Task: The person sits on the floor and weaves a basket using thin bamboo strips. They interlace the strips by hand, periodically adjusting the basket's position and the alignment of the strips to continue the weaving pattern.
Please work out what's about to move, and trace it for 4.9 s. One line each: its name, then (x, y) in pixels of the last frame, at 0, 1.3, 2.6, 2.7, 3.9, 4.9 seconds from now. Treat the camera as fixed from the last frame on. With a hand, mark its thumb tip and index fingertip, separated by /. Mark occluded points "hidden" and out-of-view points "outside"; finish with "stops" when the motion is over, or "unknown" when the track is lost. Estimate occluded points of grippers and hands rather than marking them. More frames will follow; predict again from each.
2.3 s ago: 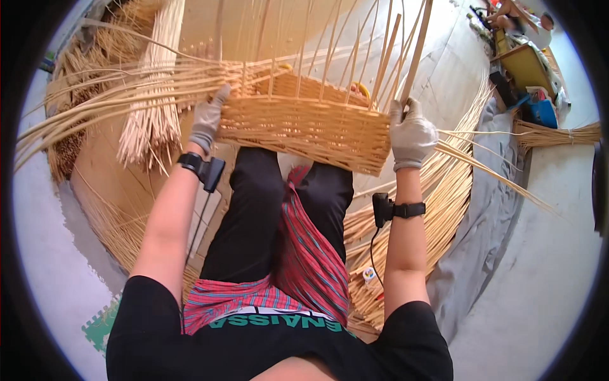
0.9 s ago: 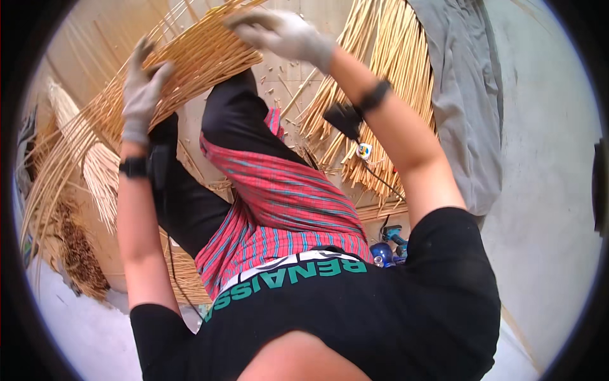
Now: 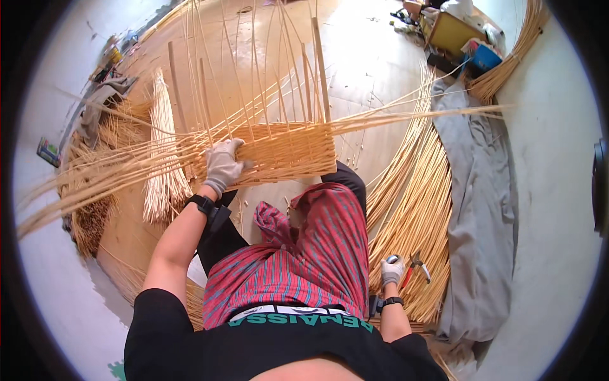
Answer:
woven basket with loose strips: (266, 152) (252, 175) (264, 173) (264, 173) (270, 177) (267, 178)
small white tape measure: (392, 260) (288, 155) (338, 37) (339, 37) (339, 39) (388, 247)
left hand: (249, 163)/(243, 144) (280, 155)/(289, 157) (149, 82)/(159, 75) (149, 82)/(159, 75) (150, 74)/(153, 75) (335, 176)/(327, 137)
right hand: (384, 262)/(394, 255) (274, 162)/(273, 125) (347, 40)/(339, 37) (346, 40)/(337, 37) (323, 45)/(339, 31) (371, 163)/(372, 160)

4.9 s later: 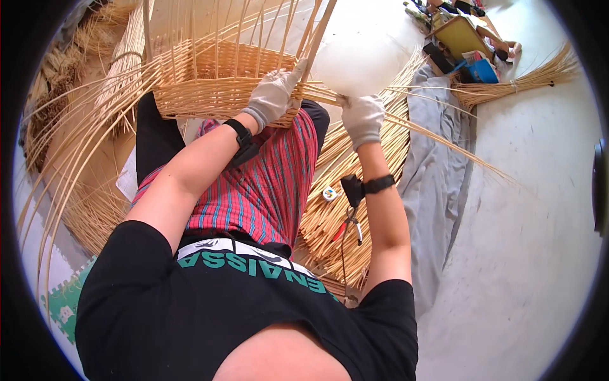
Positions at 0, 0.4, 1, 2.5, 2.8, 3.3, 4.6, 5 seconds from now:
left hand: (297, 100)/(303, 59) (297, 97)/(307, 59) (295, 94)/(307, 56) (340, 25)/(329, 30) (275, 81)/(283, 53) (282, 93)/(301, 74) (284, 98)/(291, 78) (255, 119)/(258, 95)
right hand: (339, 99)/(341, 96) (357, 84)/(359, 79) (356, 90)/(364, 88) (299, 72)/(310, 75) (301, 84)/(319, 76) (329, 92)/(316, 82) (318, 97)/(323, 92) (294, 107)/(303, 93)

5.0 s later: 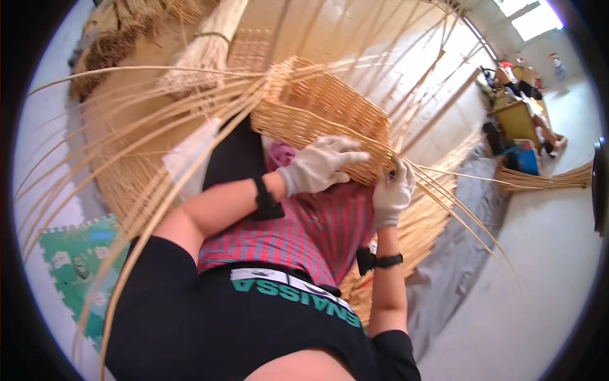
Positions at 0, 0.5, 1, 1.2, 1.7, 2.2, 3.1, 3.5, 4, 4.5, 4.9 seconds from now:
woven basket with loose strips: (322, 119) (323, 116) (323, 116) (322, 106) (320, 110) (320, 111) (321, 110) (327, 113) (322, 117) stops
left hand: (347, 168)/(359, 147) (228, 127)/(229, 119) (198, 72)/(201, 51) (206, 106)/(217, 97) (279, 111)/(270, 92) (272, 103)/(265, 91) (251, 107)/(249, 102) (315, 110)/(307, 113) (311, 101)/(307, 112) (304, 102)/(298, 95) (317, 131)/(334, 94)
right hand: (382, 168)/(395, 158) (197, 179)/(191, 158) (323, 134)/(311, 138) (359, 113)/(343, 114) (345, 125)/(348, 119) (287, 39)/(287, 28) (362, 131)/(361, 129) (352, 72)/(364, 57) (314, 112)/(345, 88) (370, 162)/(363, 148) outside

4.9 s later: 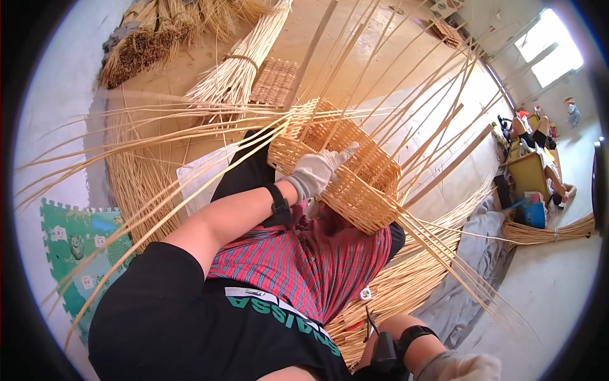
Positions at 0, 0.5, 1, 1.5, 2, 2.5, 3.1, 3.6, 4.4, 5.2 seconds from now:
left hand: (332, 179)/(354, 145) (347, 186)/(360, 155) (350, 187)/(355, 158) (362, 182)/(352, 183) (363, 181)/(352, 179) (393, 198)/(387, 197) (273, 152)/(275, 132) (267, 151)/(274, 135) (271, 147)/(275, 138) (317, 147)/(309, 151)
right hand: outside outside outside (393, 208)/(404, 207) (418, 221)/(419, 216) (446, 173)/(473, 161) (314, 101)/(340, 113) (332, 97)/(332, 101) (376, 173)/(349, 164) (361, 122)/(388, 110)

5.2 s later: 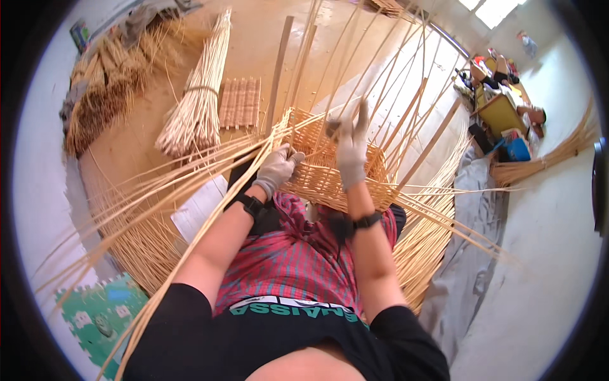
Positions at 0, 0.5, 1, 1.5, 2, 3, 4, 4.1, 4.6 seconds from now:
woven basket with loose strips: (335, 160) (339, 165) (341, 168) (331, 165) (337, 169) (338, 167) (338, 159) (338, 159) (323, 150)
left hand: (303, 155)/(297, 161) (309, 157)/(300, 160) (301, 139)/(289, 139) (343, 164)/(331, 172) (353, 146)/(336, 141) (351, 188)/(352, 170) (266, 179)/(258, 134) (272, 173)/(260, 128) (247, 167)/(252, 157)
right hand: (341, 122)/(362, 103) (356, 166)/(367, 159) (381, 176)/(388, 175) (377, 139)/(389, 119) (395, 181)/(398, 178) (383, 191)/(395, 171) (224, 261)/(227, 245) (225, 261)/(231, 248) (349, 161)/(346, 158)

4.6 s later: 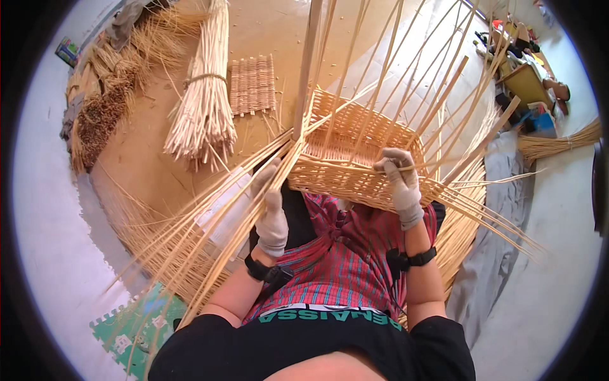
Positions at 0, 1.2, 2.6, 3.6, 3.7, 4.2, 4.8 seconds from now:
woven basket with loose strips: (360, 150) (364, 153) (370, 167) (377, 169) (369, 165) (373, 169) (375, 164)
left hand: (271, 184)/(276, 167) (308, 148)/(308, 144) (373, 147)/(355, 157) (410, 159)/(406, 155) (427, 173)/(418, 173) (425, 177)/(419, 170) (435, 194)/(445, 167)
right hand: (389, 161)/(386, 157) (395, 139)/(405, 121) (425, 178)/(422, 175) (477, 200)/(479, 197) (477, 186)/(481, 181) (492, 181)/(498, 173) (420, 207)/(423, 190)

